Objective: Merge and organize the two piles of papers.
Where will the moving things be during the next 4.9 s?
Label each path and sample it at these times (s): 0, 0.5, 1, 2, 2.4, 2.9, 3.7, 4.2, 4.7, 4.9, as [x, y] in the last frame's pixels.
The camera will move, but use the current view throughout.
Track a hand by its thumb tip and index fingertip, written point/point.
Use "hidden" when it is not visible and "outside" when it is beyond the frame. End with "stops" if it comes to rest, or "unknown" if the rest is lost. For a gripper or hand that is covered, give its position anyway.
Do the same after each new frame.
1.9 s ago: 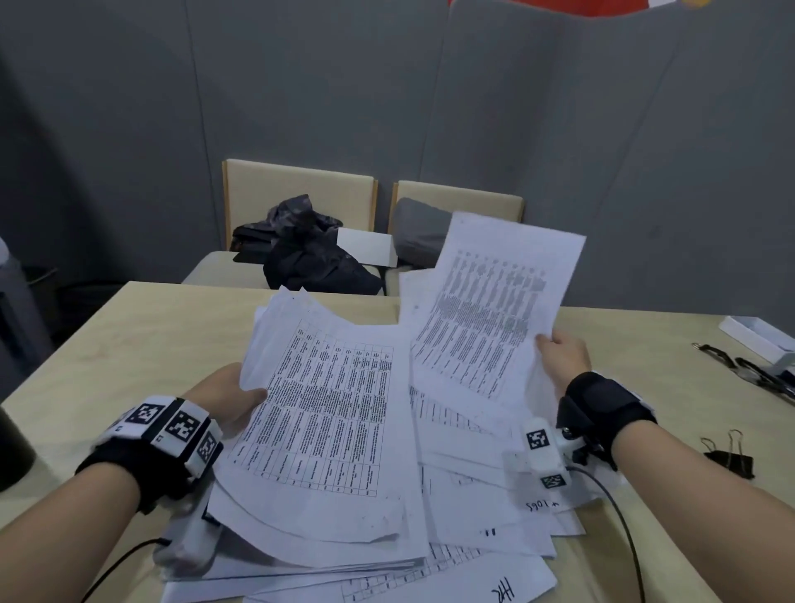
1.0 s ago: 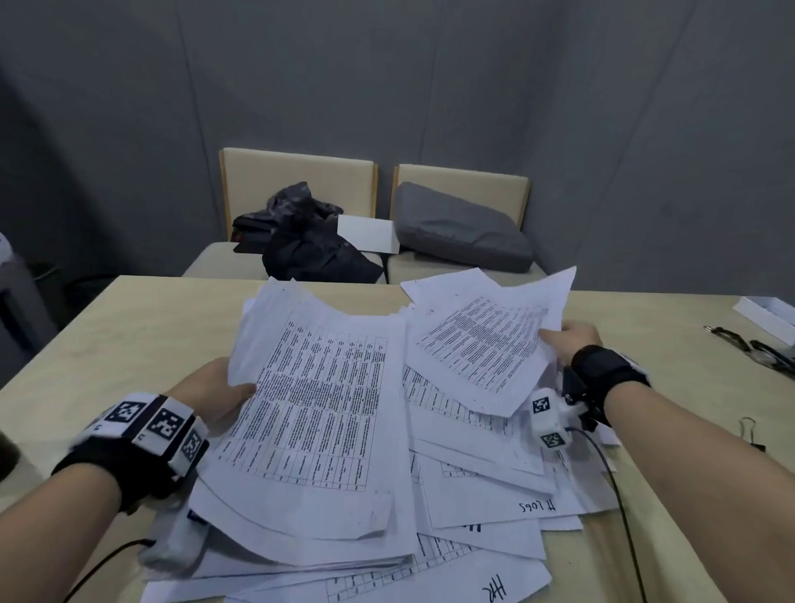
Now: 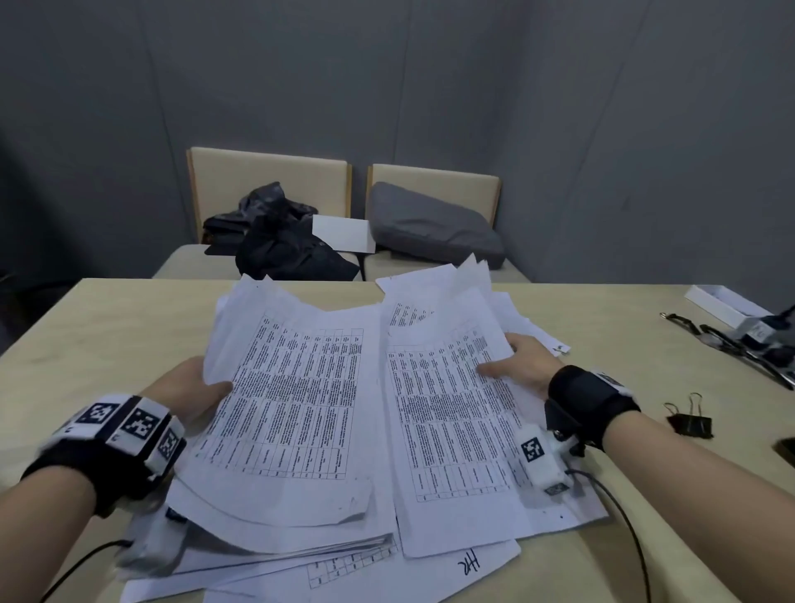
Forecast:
thick stack of printed papers: [292, 410] [293, 412] [227, 429] [337, 120] [377, 270] [385, 276] [359, 259] [368, 275] [356, 244] [358, 310]
small bunch of printed sheets: [453, 416] [518, 308] [346, 436] hidden hidden hidden hidden hidden hidden hidden
left hand: [231, 383]/[224, 380] [232, 381]/[226, 373] [227, 374]/[229, 378] [233, 117]/[221, 88] [300, 221]/[285, 222] [336, 288]/[326, 296] [310, 276]/[293, 262] [296, 238]/[301, 235] [258, 245]/[238, 257] [260, 316]/[257, 302]
right hand: [478, 373]/[479, 353] [557, 292]/[565, 303] [397, 376]/[410, 385] [418, 147]/[413, 133] [428, 235]/[438, 216] [423, 272]/[426, 264] [418, 253]/[430, 252] [436, 193]/[461, 125] [478, 227]/[471, 213] [455, 285]/[459, 274]

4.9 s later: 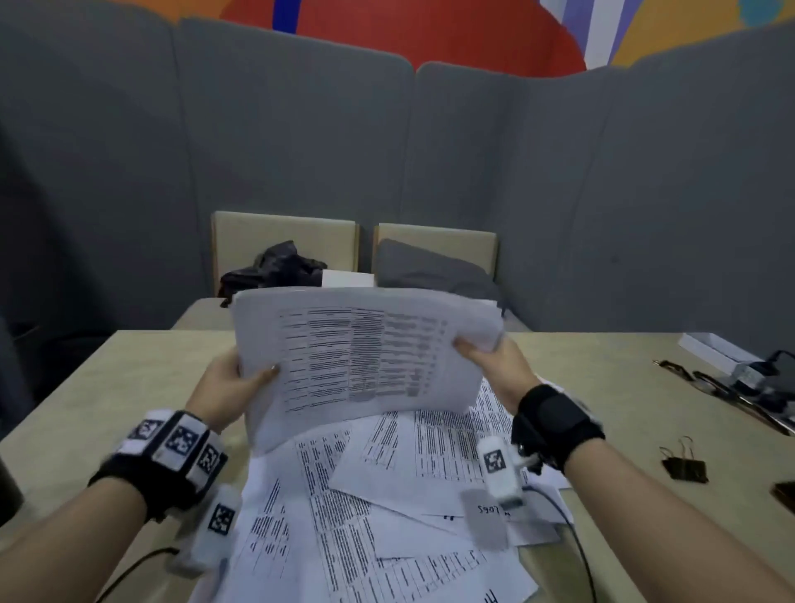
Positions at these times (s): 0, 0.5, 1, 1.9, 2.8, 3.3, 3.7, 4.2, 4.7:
thick stack of printed papers: [364, 357] [369, 348] [363, 338] [376, 341] [359, 362] [357, 224] [359, 318] [330, 430] [326, 426]
bunch of sheets marked IT LOGS: [435, 460] [435, 460] [435, 460] [435, 460] [435, 460] [435, 460] [435, 460] [435, 460] [463, 430]
left hand: [279, 362]/[276, 350] [267, 353]/[273, 328] [270, 338]/[264, 327] [287, 325]/[286, 322] [298, 359]/[299, 354] [309, 275]/[285, 267] [301, 345]/[301, 345] [270, 426]/[269, 438] [266, 421]/[261, 429]
right hand: [449, 334]/[453, 324] [473, 323]/[476, 320] [470, 330]/[468, 318] [473, 325]/[468, 318] [391, 318]/[394, 309] [426, 241]/[424, 226] [419, 337]/[411, 325] [380, 414]/[390, 422] [512, 415]/[549, 422]

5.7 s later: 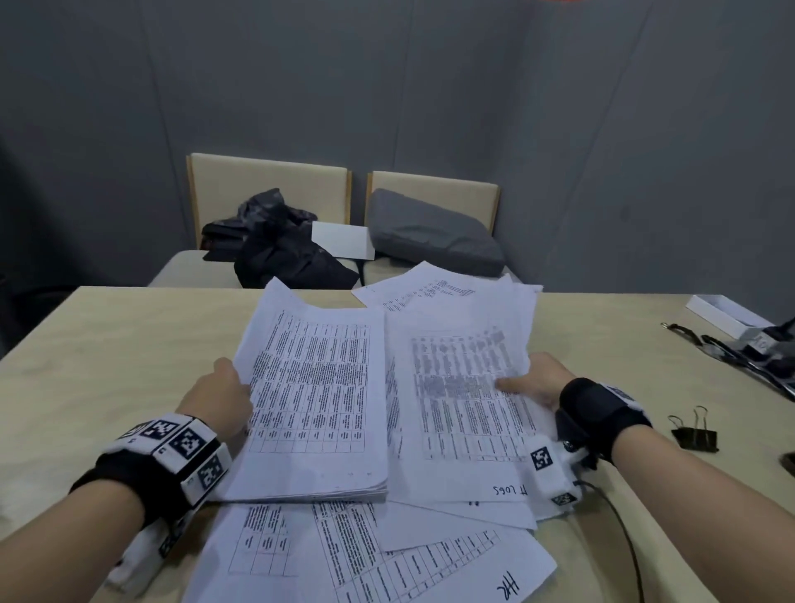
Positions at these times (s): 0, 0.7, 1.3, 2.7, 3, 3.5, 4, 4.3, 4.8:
thick stack of printed papers: [311, 398] [311, 395] [270, 423] [297, 478] [276, 444] [268, 440] [269, 441] [302, 439] [323, 444]
bunch of sheets marked IT LOGS: [466, 398] [546, 406] [412, 341] [335, 359] [368, 352] [360, 383] [337, 383] [397, 336] [351, 321]
left hand: [244, 386]/[231, 385] [245, 385]/[229, 385] [245, 385]/[229, 386] [259, 392]/[241, 397] [283, 398]/[244, 389] [282, 394]/[242, 385] [283, 397]/[240, 388] [284, 398]/[243, 389] [280, 363]/[254, 373]
right hand: [489, 386]/[499, 376] [577, 389]/[584, 395] [460, 350]/[460, 343] [421, 367]/[436, 371] [457, 356]/[467, 361] [447, 365]/[455, 369] [424, 374]/[427, 373] [472, 348]/[468, 345] [404, 353]/[418, 353]

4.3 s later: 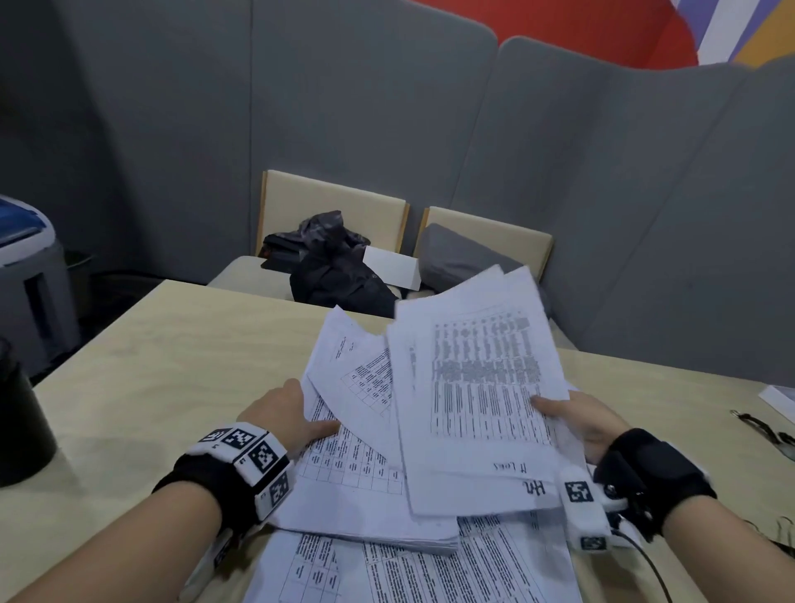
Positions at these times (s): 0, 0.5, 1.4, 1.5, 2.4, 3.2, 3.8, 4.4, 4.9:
thick stack of printed papers: [348, 466] [371, 475] [393, 412] [405, 383] [462, 327] [479, 329] [440, 336] [427, 356] [426, 348]
bunch of sheets marked IT LOGS: [482, 385] [437, 370] [402, 381] [423, 352] hidden hidden hidden hidden hidden
left hand: [337, 421]/[299, 404] [343, 386]/[313, 390] [344, 373]/[345, 357] [355, 357]/[363, 333] [399, 308]/[380, 294] [400, 277]/[384, 281] [339, 298]/[277, 295] [332, 311]/[316, 306] [331, 305]/[328, 293]
right hand: [530, 403]/[524, 399] [456, 395]/[468, 397] [439, 411]/[460, 414] [451, 387]/[464, 404] [513, 320]/[509, 304] [571, 215]/[648, 110] [553, 310]/[553, 305] [529, 348]/[522, 343] [526, 332]/[523, 317]

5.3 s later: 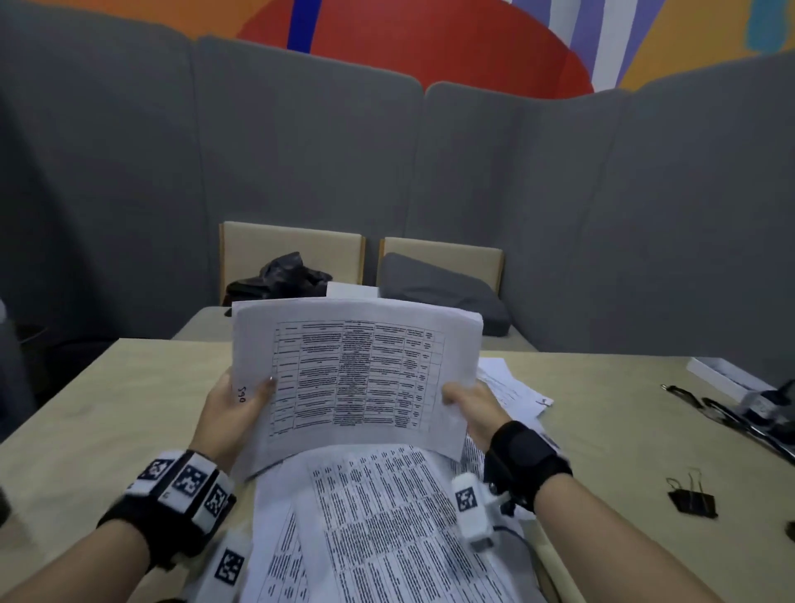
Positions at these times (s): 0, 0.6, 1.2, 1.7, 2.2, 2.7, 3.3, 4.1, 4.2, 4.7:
thick stack of printed papers: [355, 379] [359, 365] [308, 371] [264, 477] [257, 487] [230, 497] [193, 438] stops
bunch of sheets marked HR: [391, 528] [391, 528] [391, 528] [416, 543] [423, 513] [410, 523] [477, 431] [458, 448] [454, 441] [420, 466]
left hand: [275, 373]/[274, 360] [259, 368]/[248, 356] [267, 349]/[261, 358] [216, 463]/[184, 489] [215, 468]/[169, 480] [184, 475]/[130, 488] [397, 404]/[365, 378] [342, 413]/[339, 407] [332, 417]/[331, 409] [344, 399]/[315, 419]
right hand: [441, 399]/[429, 388] [453, 320]/[449, 308] [381, 250]/[403, 200] [406, 490]/[451, 451] [426, 446]/[444, 442] [388, 468]/[407, 419] [495, 348]/[486, 339] [486, 427]/[491, 425] [482, 419]/[485, 419] [456, 436]/[464, 436]

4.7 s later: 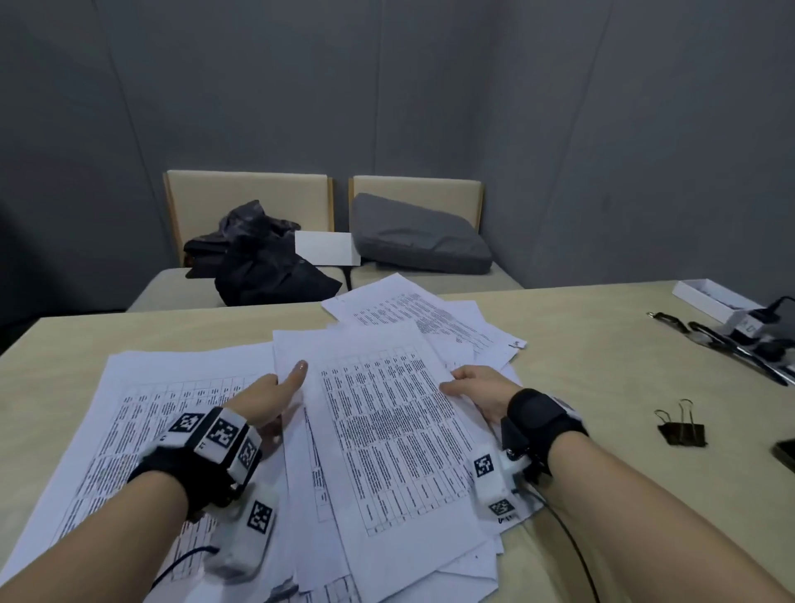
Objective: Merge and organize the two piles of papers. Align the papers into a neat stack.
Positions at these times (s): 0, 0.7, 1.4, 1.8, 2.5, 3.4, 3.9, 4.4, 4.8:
bunch of sheets marked HR: [391, 441] [372, 431] [371, 435] [373, 436] [350, 426] [254, 476] [254, 492] [262, 474] hidden
single printed sheet: [453, 354] [451, 382] [446, 375] [449, 375] [514, 352] [352, 434] [351, 436] [349, 433] [308, 423]
pair of printed sheets: [404, 311] [404, 311] [404, 311] [404, 311] [404, 311] [409, 349] [440, 386] [558, 317] [432, 432]
left hand: [307, 366]/[280, 388] [298, 412]/[285, 420] [298, 410]/[293, 413] [299, 410]/[293, 413] [277, 379]/[288, 378] [277, 391]/[278, 391] [276, 391]/[276, 393] [278, 387]/[274, 398] [277, 372]/[274, 396]
right hand: [437, 391]/[446, 389] [449, 361]/[475, 341] [424, 370]/[433, 366] [449, 377]/[440, 372] [579, 284]/[574, 288] [431, 374]/[463, 363] [462, 382]/[467, 379] [625, 311]/[609, 306] [485, 367]/[488, 377]

